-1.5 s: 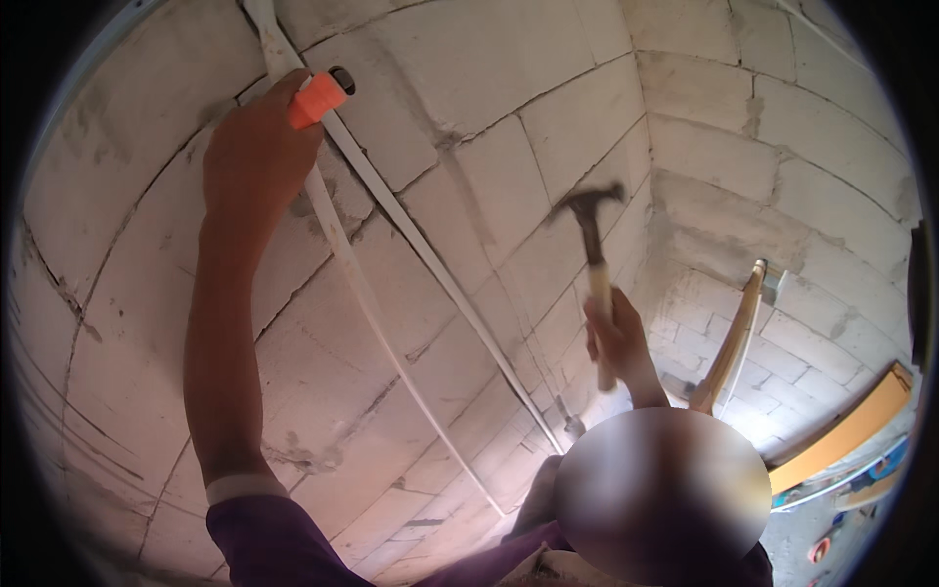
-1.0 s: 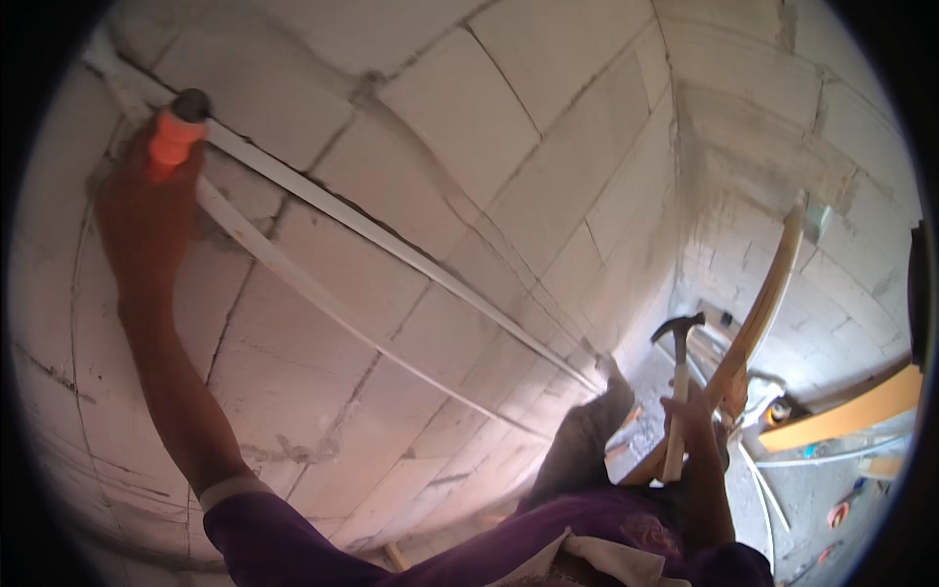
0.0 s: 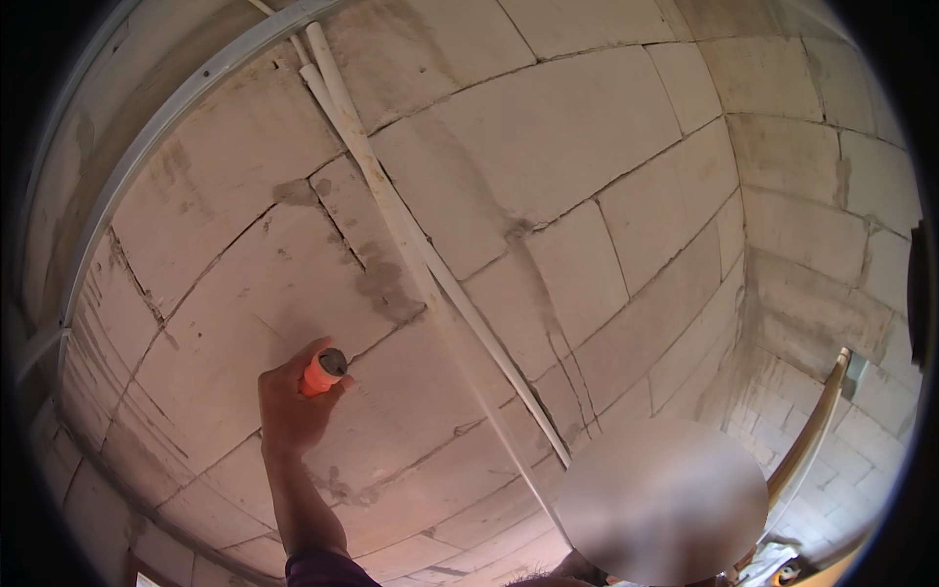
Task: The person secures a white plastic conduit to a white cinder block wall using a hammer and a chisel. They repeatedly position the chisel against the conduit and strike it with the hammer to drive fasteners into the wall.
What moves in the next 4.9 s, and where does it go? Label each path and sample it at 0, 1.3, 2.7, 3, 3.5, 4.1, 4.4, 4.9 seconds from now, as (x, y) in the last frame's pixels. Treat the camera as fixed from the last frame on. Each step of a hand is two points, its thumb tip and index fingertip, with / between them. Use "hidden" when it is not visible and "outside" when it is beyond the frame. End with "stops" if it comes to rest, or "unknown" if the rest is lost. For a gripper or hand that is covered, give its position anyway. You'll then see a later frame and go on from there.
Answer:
claw hammer with pale handle: hidden (694, 440) (667, 373) (665, 341) (600, 211) (559, 158) (562, 141) (555, 157)
chisel with orange grip: (323, 371) (292, 356) (447, 71) (434, 68) (433, 66) (427, 54) (427, 55) (427, 66)
left hand: (346, 380)/(326, 344) (322, 356)/(297, 304) (415, 77)/(436, 46) (416, 69)/(424, 52) (407, 73)/(424, 41) (400, 63)/(415, 32) (399, 64)/(416, 33) (396, 71)/(419, 38)
right hand: (664, 534)/(672, 533) (675, 471)/(685, 454) (666, 405)/(654, 388) (649, 385)/(649, 378) (551, 263)/(578, 229) (499, 189)/(532, 176) (502, 187)/(540, 173) (538, 217)/(571, 190)

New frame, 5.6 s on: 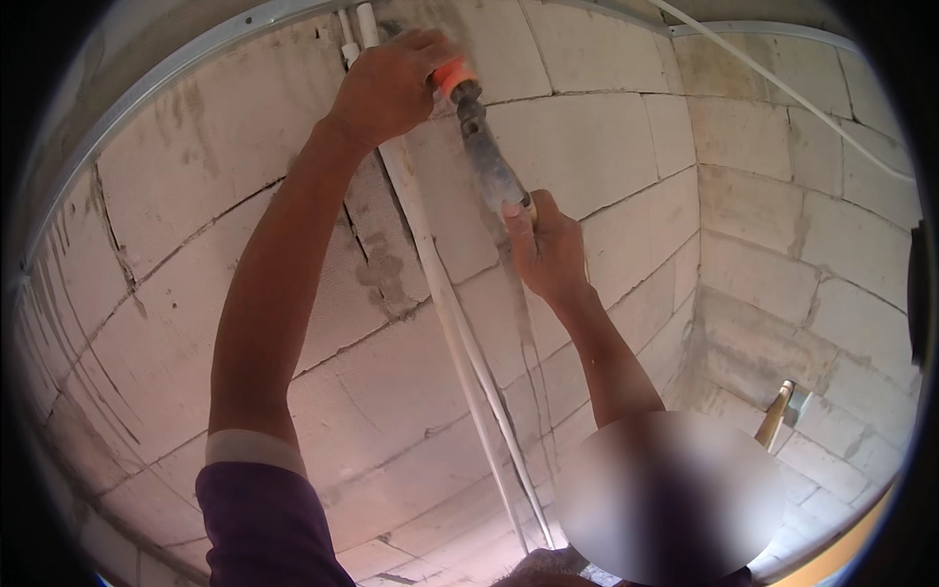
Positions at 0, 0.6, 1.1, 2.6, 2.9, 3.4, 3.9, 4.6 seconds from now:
claw hammer with pale handle: (499, 176) (507, 147) (566, 178) (499, 129) (555, 138) (536, 140) (531, 142) (666, 292)
chisel with orange grip: (453, 78) (455, 54) (452, 67) (443, 55) (441, 52) (444, 49) (432, 44) (379, 0)
left hand: (424, 76)/(458, 52) (429, 53)/(453, 30) (428, 67)/(455, 39) (426, 58)/(449, 32) (416, 55)/(446, 28) (423, 55)/(447, 25) (413, 55)/(443, 28) outside
right hand: (514, 208)/(522, 217) (512, 194)/(518, 214) (524, 225)/(523, 240) (500, 182)/(513, 195) (506, 169)/(514, 189) (501, 171)/(512, 191) (527, 194)/(536, 217) (659, 319)/(622, 334)

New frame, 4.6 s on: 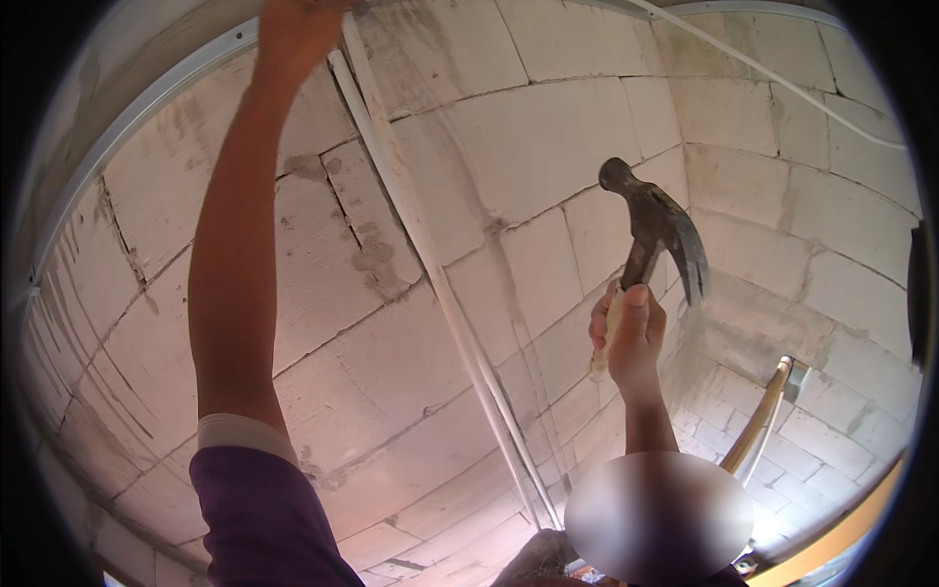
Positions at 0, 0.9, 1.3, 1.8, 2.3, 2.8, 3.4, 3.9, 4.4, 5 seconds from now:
claw hammer with pale handle: (641, 261) (654, 286) (654, 293) (656, 296) (649, 293) (645, 297) (641, 301) (650, 304) (665, 317) (668, 320)
chisel with orange grip: (354, 7) (373, 13) (374, 37) hidden hidden hidden hidden hidden (370, 34) (410, 58)
right hand: (633, 286)/(603, 304) (657, 300)/(625, 340) (653, 308)/(624, 350) (658, 317)/(627, 358) (656, 316)/(621, 355) (654, 314)/(623, 353) (649, 320)/(618, 353) (663, 322)/(627, 357) (669, 332)/(632, 365) (672, 330)/(640, 370)

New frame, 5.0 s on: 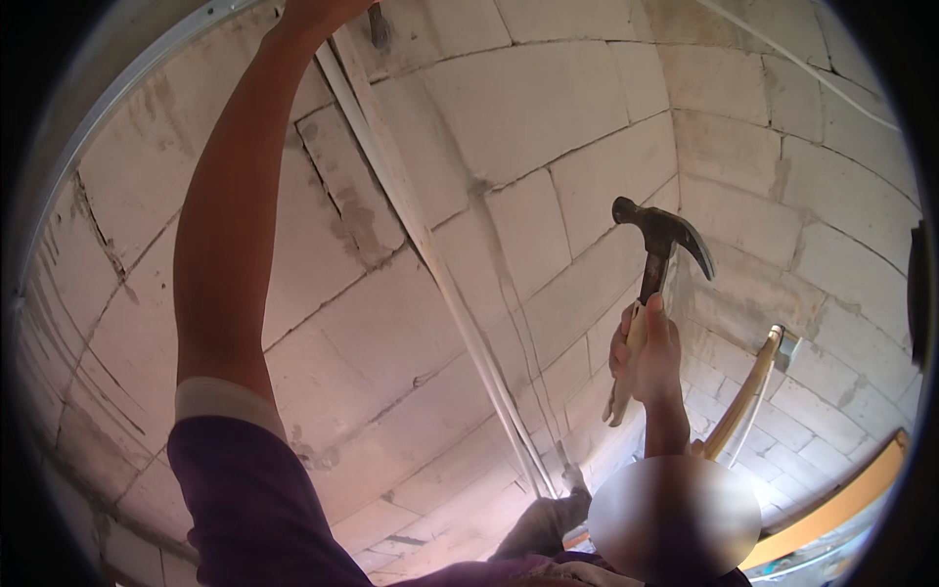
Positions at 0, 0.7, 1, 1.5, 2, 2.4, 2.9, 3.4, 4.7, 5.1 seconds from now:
claw hammer with pale handle: (653, 279) (659, 280) (669, 278) (664, 281) (680, 289) (659, 281) (643, 287) (653, 297) (669, 319) (656, 329)
chisel with orange grip: (376, 18) (366, 9) (362, 5) outside (387, 16) (369, 24) (384, 39) (398, 55) (363, 15) (412, 28)
left hand: outside outside outside outside outside outside outside outside outside (403, 11)/outside
right hand: (657, 290)/(625, 330) (669, 295)/(631, 334) (676, 293)/(636, 338) (676, 293)/(634, 337) (692, 302)/(650, 337) (665, 297)/(626, 336) (646, 302)/(612, 341) (661, 310)/(624, 349) (675, 326)/(647, 361) (670, 330)/(639, 365)

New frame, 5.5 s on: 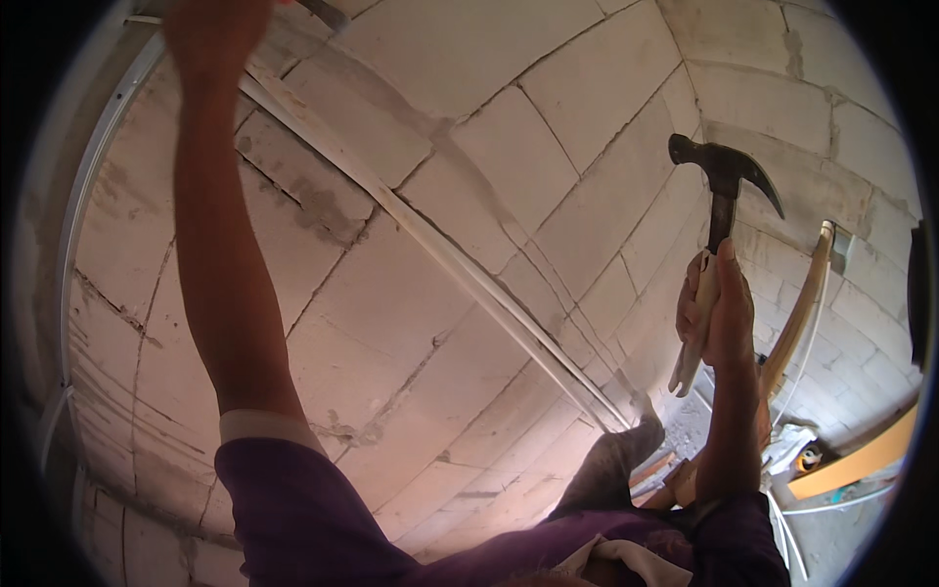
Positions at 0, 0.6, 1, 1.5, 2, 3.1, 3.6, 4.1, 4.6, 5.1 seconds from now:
claw hammer with pale handle: (719, 232) (722, 235) (707, 230) (706, 229) (695, 228) (685, 327) (676, 353) (721, 357) (691, 338) (690, 327)
chisel with orange grip: (308, 6) (332, 25) (361, 46) (357, 43) (365, 61) (410, 391) (554, 446) (559, 495) (508, 333) (446, 118)
left hand: outside outside (324, 6)/outside (330, 35)/outside (378, 50)/(354, 12) (424, 389)/(399, 348) (559, 461)/(558, 448) (565, 501)/(562, 493) (534, 360)/(522, 321) (473, 134)/(423, 94)
right hand: (735, 239)/(700, 281) (729, 241)/(691, 284) (721, 232)/(682, 280) (713, 237)/(674, 278) (713, 233)/(677, 281) (683, 328)/(677, 364) (661, 361)/(665, 373) (702, 373)/(710, 386) (671, 355)/(684, 368) (667, 343)/(681, 358)

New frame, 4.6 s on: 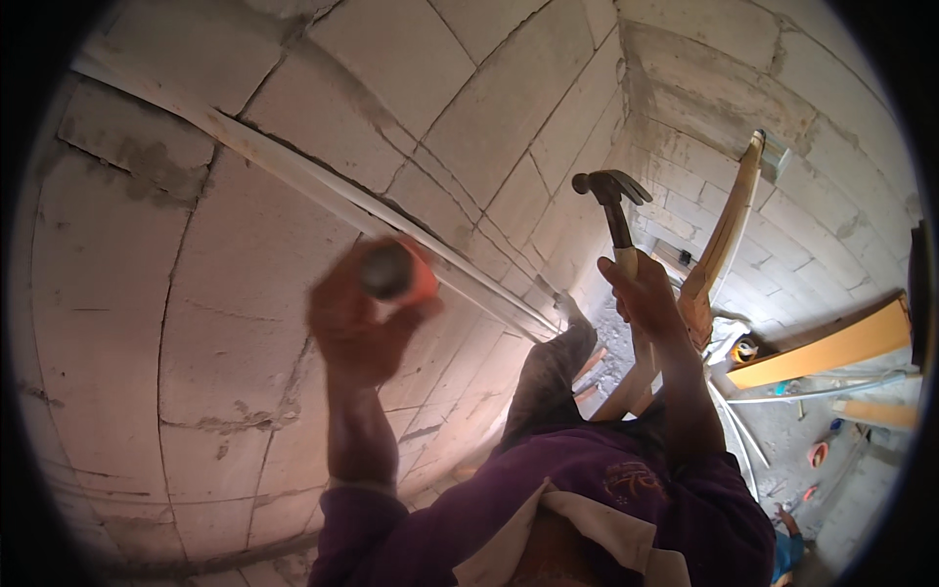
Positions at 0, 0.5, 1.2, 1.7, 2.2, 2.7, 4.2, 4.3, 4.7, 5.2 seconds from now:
claw hammer with pale handle: (622, 242) (621, 231) (586, 174) (541, 65) outside (621, 60) outside outside (586, 2) (642, 10)
chisel with orange grip: (402, 273) (291, 15) (289, 41) (306, 28) (311, 32) (320, 29) (333, 30) (324, 34) stops
left hand: (443, 301)/(416, 254) (326, 25)/outside (311, 42)/(266, 6) (318, 39)/(283, 17) (325, 43)/(294, 20) (337, 42)/(306, 21) (347, 45)/(315, 33) (342, 47)/(311, 36) (333, 51)/(309, 40) (347, 51)/(314, 36)
right hand: (601, 262)/(617, 274) (598, 250)/(614, 266) (557, 208)/(582, 215) (521, 99)/(527, 91) outside outside unknown

